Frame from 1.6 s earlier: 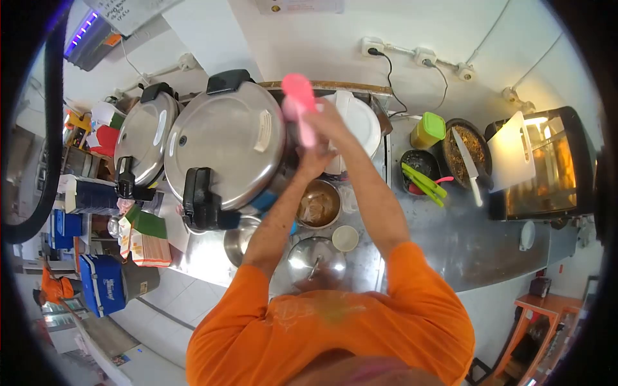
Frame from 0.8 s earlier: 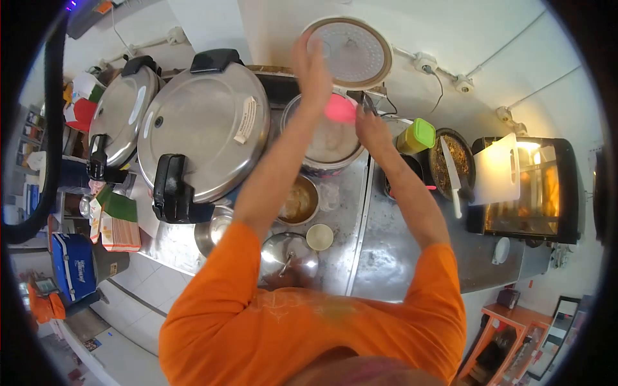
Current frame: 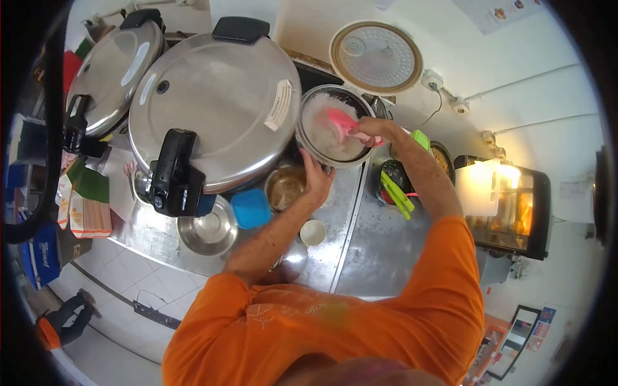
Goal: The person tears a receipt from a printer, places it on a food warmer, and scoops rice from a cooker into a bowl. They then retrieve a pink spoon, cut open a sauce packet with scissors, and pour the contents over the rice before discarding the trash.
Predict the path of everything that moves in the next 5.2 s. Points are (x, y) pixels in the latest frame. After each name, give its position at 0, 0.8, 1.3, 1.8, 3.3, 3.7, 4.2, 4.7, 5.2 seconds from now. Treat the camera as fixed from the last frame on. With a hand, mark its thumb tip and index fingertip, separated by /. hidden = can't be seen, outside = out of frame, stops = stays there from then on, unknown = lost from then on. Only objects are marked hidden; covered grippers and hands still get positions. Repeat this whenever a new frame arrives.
light pink round rice scoop: (346, 130) (341, 139) (363, 136) (252, 259) (181, 254) (256, 237) (366, 123) (324, 106) (333, 135)
bright pink rice paddle: (341, 119) (349, 125) (380, 143) (267, 271) (191, 269) (280, 251) (374, 123) (329, 102) (335, 123)
large steel mixing bowl: (207, 225) (207, 225) (207, 225) (174, 251) (187, 249) (209, 243) (205, 238) stops
left hand: (298, 149)/(315, 142) (302, 150)/(309, 150) (194, 248)/(180, 248) (161, 260)/(157, 250) (173, 272)/(173, 262) (190, 264)/(190, 256) (184, 248)/(169, 247) (305, 144)/(303, 137) (307, 144)/(313, 135)
right hand: (349, 134)/(356, 138) (358, 137)/(366, 144) (370, 154)/(360, 152) (269, 272)/(267, 292) (207, 278)/(203, 260) (268, 263)/(263, 265) (380, 138)/(385, 134) (346, 111)/(344, 102) (344, 135)/(349, 139)

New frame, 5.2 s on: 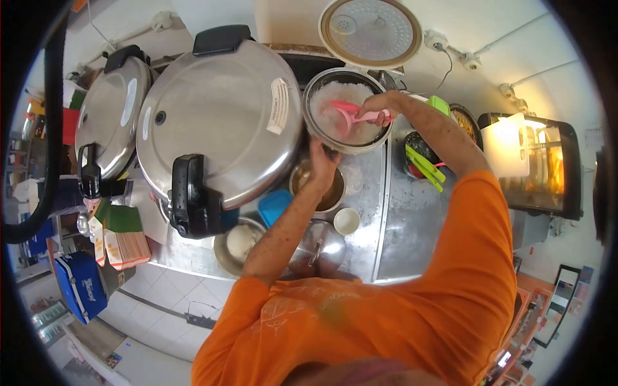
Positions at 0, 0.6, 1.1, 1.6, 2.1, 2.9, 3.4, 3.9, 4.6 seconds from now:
light pink round rice scoop: (346, 120) (366, 103) (349, 125) (348, 126) (352, 121) (255, 251) (245, 252) (462, 46) (334, 86)
bright pink rice paddle: (346, 107) (364, 89) (343, 111) (348, 115) (362, 108) (272, 254) (254, 255) (481, 79) (344, 102)
white rice cooker lid: (371, 31) (371, 31) (371, 31) (371, 31) (371, 31) (371, 31) (371, 31) (371, 31) (351, 118)
left hand: (319, 136)/(325, 125) (313, 137)/(317, 132) (311, 140)/(329, 137) (309, 138)/(330, 135) (301, 146)/(322, 142) (228, 268)/(232, 264) (232, 264)/(232, 260) (203, 269)/(204, 264) (215, 280)/(218, 274)
right hand: (357, 117)/(364, 121) (381, 103)/(389, 105) (357, 123)/(369, 125) (358, 128)/(373, 134) (372, 120)/(383, 129) (275, 271)/(269, 270) (261, 267)/(262, 262) (456, 79)/(442, 77) (363, 110)/(363, 91)

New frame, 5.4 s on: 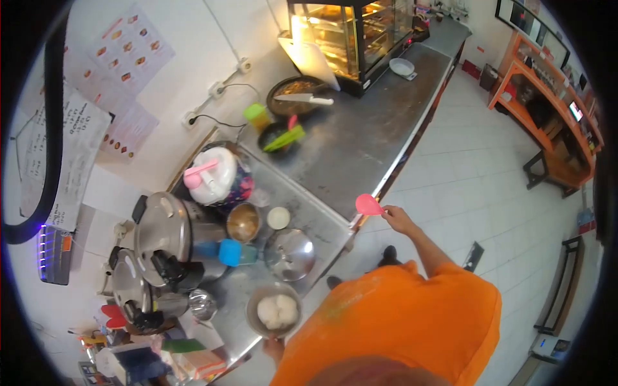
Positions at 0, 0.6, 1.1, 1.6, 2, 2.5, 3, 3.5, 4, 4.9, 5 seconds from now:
bright pink rice paddle: (370, 206) (424, 144) (369, 133) (371, 134) (371, 106) (369, 119) (361, 112) (361, 115) (366, 121) (366, 128) (365, 123)
large steel mixing bowl: (274, 310) (369, 153) (375, 129) (373, 126) (371, 120) (367, 121) stops
left hand: (273, 334)/(270, 333) (374, 169)/(374, 174) (375, 149)/(369, 146) (378, 147)/(369, 147) (377, 138)/(367, 139) (375, 139)/(365, 140) (373, 139)/(363, 142) (373, 143)/(365, 146) (370, 139)/(359, 142) (375, 138)/(369, 142) (374, 138)/(369, 142)
right hand: (382, 214)/(382, 211) (431, 153)/(428, 151) (374, 143)/(376, 140) (381, 142)/(381, 139) (378, 107)/(379, 108) (376, 114)/(376, 116) (371, 104)/(371, 105) (362, 105)/(364, 104) (372, 114)/(372, 114) (376, 121)/(375, 121) (377, 117)/(375, 117)

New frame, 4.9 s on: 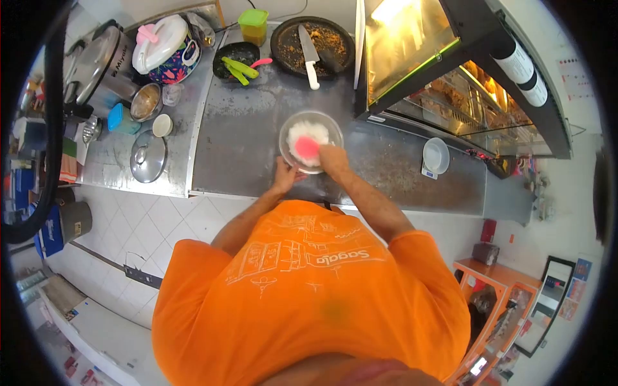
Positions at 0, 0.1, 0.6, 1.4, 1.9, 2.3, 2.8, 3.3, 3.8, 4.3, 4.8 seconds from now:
bright pink rice paddle: (307, 148) (311, 144) (323, 137) (303, 152) (310, 137) (312, 135) (297, 132) (297, 132) hidden hidden hidden
large steel mixing bowl: (311, 142) (311, 142) (313, 141) (311, 146) (311, 145) (308, 144) (292, 121) (292, 121) (292, 121) (292, 121) hidden
left hand: (297, 164)/(291, 160) (297, 164)/(290, 159) (301, 162)/(294, 152) (291, 159)/(287, 155) (293, 166)/(290, 158) (291, 164)/(289, 155) (305, 170)/(308, 171) (461, 246)/(467, 235) (511, 248)/(514, 244) (529, 231)/(530, 228) (533, 164)/(531, 161)
right hand: (323, 155)/(324, 154) (328, 154)/(329, 152) (337, 148)/(337, 147) (319, 158)/(320, 157) (328, 145)/(328, 144) (319, 141)/(321, 142) (377, 191)/(373, 186) (485, 253)/(478, 244) (464, 284)/(460, 282) (508, 256)/(503, 257) (524, 219)/(518, 219)

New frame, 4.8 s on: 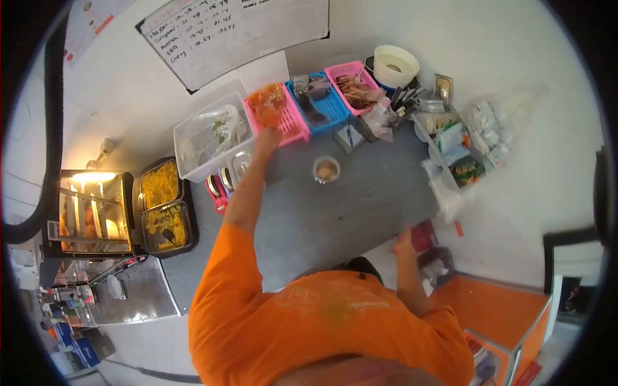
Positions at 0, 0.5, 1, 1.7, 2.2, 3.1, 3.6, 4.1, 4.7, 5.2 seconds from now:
orange sauce packet: hidden hidden (269, 104) (271, 105) (247, 301) outside outside outside outside (106, 384)
left hand: (280, 131)/(275, 129) (278, 111)/(268, 106) (272, 112)/(271, 109) (262, 109)/(262, 107) (239, 305)/(237, 301) outside outside outside outside (107, 384)/(107, 383)
right hand: (405, 222)/(395, 226) (405, 144)/(407, 141) (406, 117)/(406, 113) (349, 104)/(346, 98) (243, 287)/(241, 286) outside outside outside outside (103, 382)/(103, 382)

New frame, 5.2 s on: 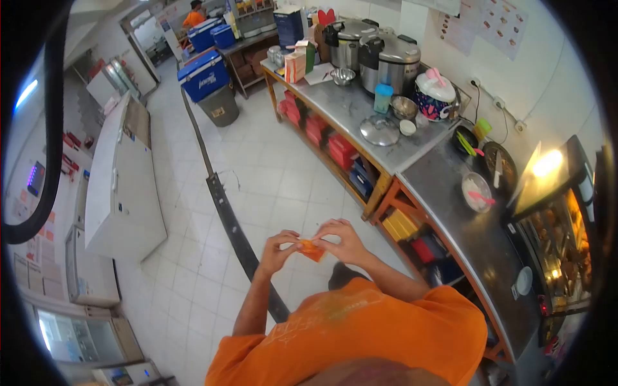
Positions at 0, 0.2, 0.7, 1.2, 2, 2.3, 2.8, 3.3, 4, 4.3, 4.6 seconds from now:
orange sauce packet: (310, 250) (311, 181) (279, 106) (293, 78) (302, 79) (308, 78) (292, 73) (293, 62) (337, 71) (358, 85) (367, 92)
pink-handled scissors: hidden hidden (322, 66) (322, 66) (322, 66) (322, 66) (322, 66) (316, 75) (338, 63) (359, 73) (370, 82)
white paper sheet: (320, 73) (320, 73) (320, 73) (321, 72) (324, 83) (318, 85) (313, 87) stops
left hand: (301, 247)/(300, 243) (302, 183)/(302, 180) (272, 108)/(273, 107) (287, 78)/(287, 78) (300, 79)/(301, 79) (305, 77)/(306, 77) (286, 72)/(288, 72) (288, 59)/(290, 62) (335, 66)/(336, 69) (355, 80)/(356, 83) (364, 86)/(366, 89)
right hand: (318, 244)/(317, 241) (324, 178)/(322, 174) (323, 68)/(324, 69) (317, 80)/(319, 85) (327, 91)/(331, 96) (321, 91)/(325, 96) (319, 84)/(323, 86) (324, 82)/(324, 81) (339, 77)/(343, 84) (361, 89)/(364, 97) (372, 99)/(376, 107)

